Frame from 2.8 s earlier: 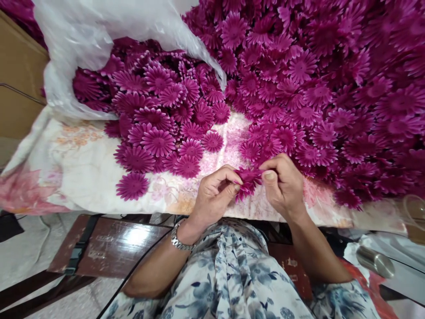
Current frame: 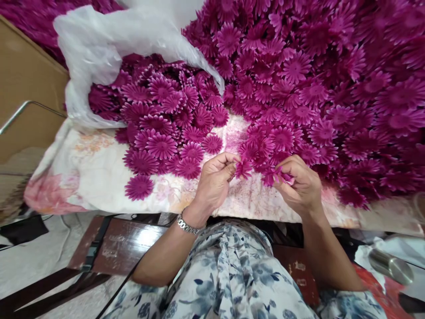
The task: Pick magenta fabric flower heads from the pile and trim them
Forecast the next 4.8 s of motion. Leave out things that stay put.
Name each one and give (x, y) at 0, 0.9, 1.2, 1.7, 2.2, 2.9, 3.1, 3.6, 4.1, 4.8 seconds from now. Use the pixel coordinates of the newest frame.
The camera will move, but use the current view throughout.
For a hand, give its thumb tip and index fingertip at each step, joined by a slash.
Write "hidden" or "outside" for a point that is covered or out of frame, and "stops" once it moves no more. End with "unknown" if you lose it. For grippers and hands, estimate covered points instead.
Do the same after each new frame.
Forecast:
magenta fabric flower stack: (243, 167) (262, 188) (258, 189) (257, 191) (267, 189) (261, 185) (257, 167) hidden hidden hidden
left hand: (244, 165)/(239, 162) (257, 180)/(261, 175) (261, 197)/(261, 186) (253, 187)/(256, 192) (261, 185)/(261, 192) (250, 186)/(255, 189) (252, 165)/(256, 168) (239, 169)/(249, 167) (172, 191)/(183, 190) (180, 175)/(182, 161)
right hand: (272, 174)/(281, 182) (261, 184)/(263, 187) (257, 185)/(264, 193) (262, 189)/(263, 191) (273, 186)/(273, 189) (280, 181)/(279, 183) (315, 149)/(313, 146) (298, 157)/(293, 146) (190, 172)/(187, 165) (298, 128)/(315, 94)

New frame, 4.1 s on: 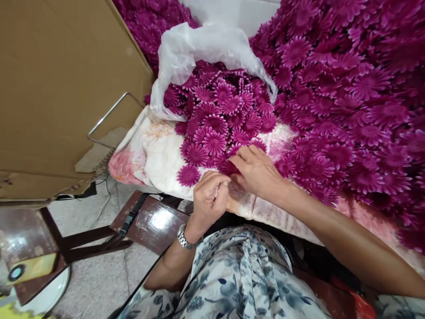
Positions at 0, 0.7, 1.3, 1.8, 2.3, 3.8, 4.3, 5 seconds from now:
magenta fabric flower stack: (237, 152) (237, 152) (236, 153) (248, 161) (263, 179) hidden hidden (278, 174)
left hand: (223, 184)/(233, 185) (227, 170)/(229, 158) (226, 170)/(228, 159) (226, 168)/(228, 160) (259, 165)/(270, 163) (285, 137)/(295, 120) (294, 147)/(309, 140) (269, 158)/(281, 151)
right hand: (236, 169)/(233, 163) (365, 146)/(400, 113) (241, 154)/(238, 147) (261, 163)/(257, 170) (270, 178)/(272, 179) (304, 152)/(293, 123) (312, 137)/(302, 116) (282, 181)/(283, 169)

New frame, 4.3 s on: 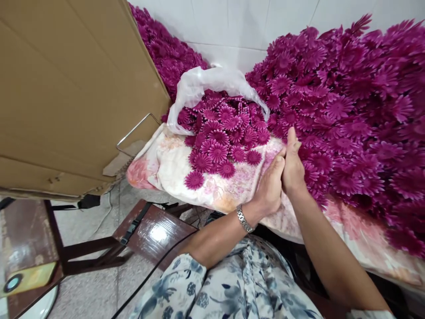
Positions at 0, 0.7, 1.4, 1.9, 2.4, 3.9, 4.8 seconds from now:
magenta fabric flower stack: hidden (272, 176) (275, 182) (280, 186) (281, 191) (286, 185) (282, 184)
left hand: (282, 153)/(293, 147) (263, 163)/(273, 157) (276, 186)/(273, 180) (278, 186)/(277, 190) (282, 188)/(277, 198) (290, 188)/(284, 185) (280, 183)/(273, 185)
right hand: (294, 145)/(289, 130) (275, 182)/(275, 172) (283, 198)/(278, 193) (282, 195)/(281, 190) (280, 199)/(281, 192) (290, 187)/(289, 190) (359, 147)/(369, 140)

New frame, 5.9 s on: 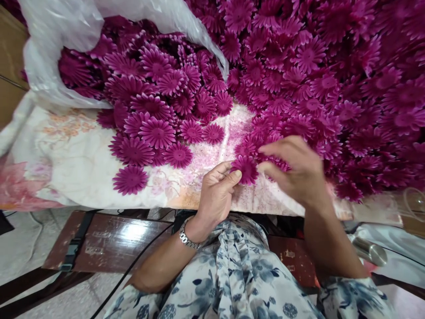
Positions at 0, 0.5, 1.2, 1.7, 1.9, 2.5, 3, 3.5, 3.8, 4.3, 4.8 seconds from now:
left hand: (246, 172)/(240, 167) (249, 176)/(242, 169) (251, 176)/(247, 171) (246, 173)/(242, 159) (247, 177)/(249, 172) (249, 172)/(246, 167) (250, 173)/(246, 180) (249, 174)/(245, 180) (249, 174)/(243, 180) (246, 170)/(236, 185) (245, 170)/(236, 186)
right hand: (265, 155)/(267, 148) (292, 133)/(291, 133) (255, 161)/(252, 165) (248, 171)/(251, 166) (242, 176)/(249, 176) (312, 121)/(318, 113) (250, 168)/(247, 169) (246, 171)/(245, 172) (294, 133)/(291, 140) (241, 174)/(244, 175) (339, 111)/(346, 99)

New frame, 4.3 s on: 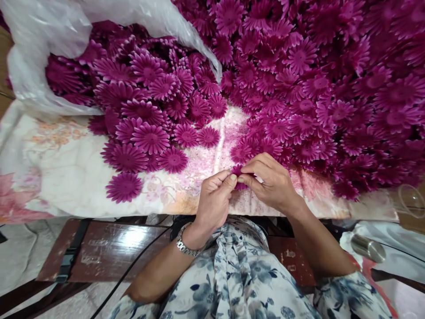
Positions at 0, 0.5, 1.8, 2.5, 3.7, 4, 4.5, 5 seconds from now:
magenta fabric flower stack: (240, 176) (242, 177) (244, 178) (246, 177) (246, 178) (244, 185) (241, 176) (241, 179)
left hand: (242, 174)/(233, 189) (242, 174)/(233, 190) (241, 175)/(231, 194) (247, 177)/(237, 180) (245, 175)/(237, 178) (242, 178)/(240, 170) (245, 179)/(241, 165) (244, 184)/(243, 181)
right hand: (237, 177)/(241, 179) (334, 113)/(340, 101) (259, 158)/(257, 163) outside (407, 195)/(404, 193) (304, 192)/(305, 193) (245, 189)/(237, 186) (244, 184)/(245, 180)

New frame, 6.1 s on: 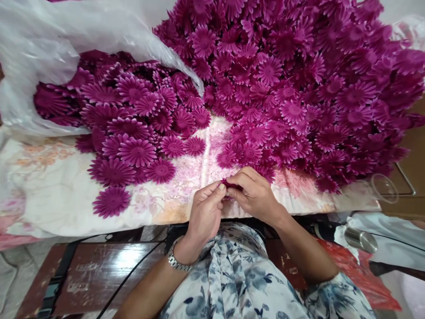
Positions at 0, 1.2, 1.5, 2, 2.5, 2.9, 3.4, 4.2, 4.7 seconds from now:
left hand: (232, 185)/(229, 191) (226, 185)/(224, 197) (230, 184)/(226, 199) (226, 182)/(226, 192) (224, 185)/(221, 202) (228, 183)/(224, 200) (225, 183)/(223, 198) (228, 187)/(228, 190) (232, 188)/(227, 195)
right hand: (227, 187)/(226, 187) (272, 159)/(274, 150) (228, 188)/(230, 189) (266, 161)/(266, 149) (259, 165)/(258, 165) (225, 188)/(227, 187) (251, 171)/(253, 164) (229, 184)/(229, 183) (235, 184)/(233, 184)

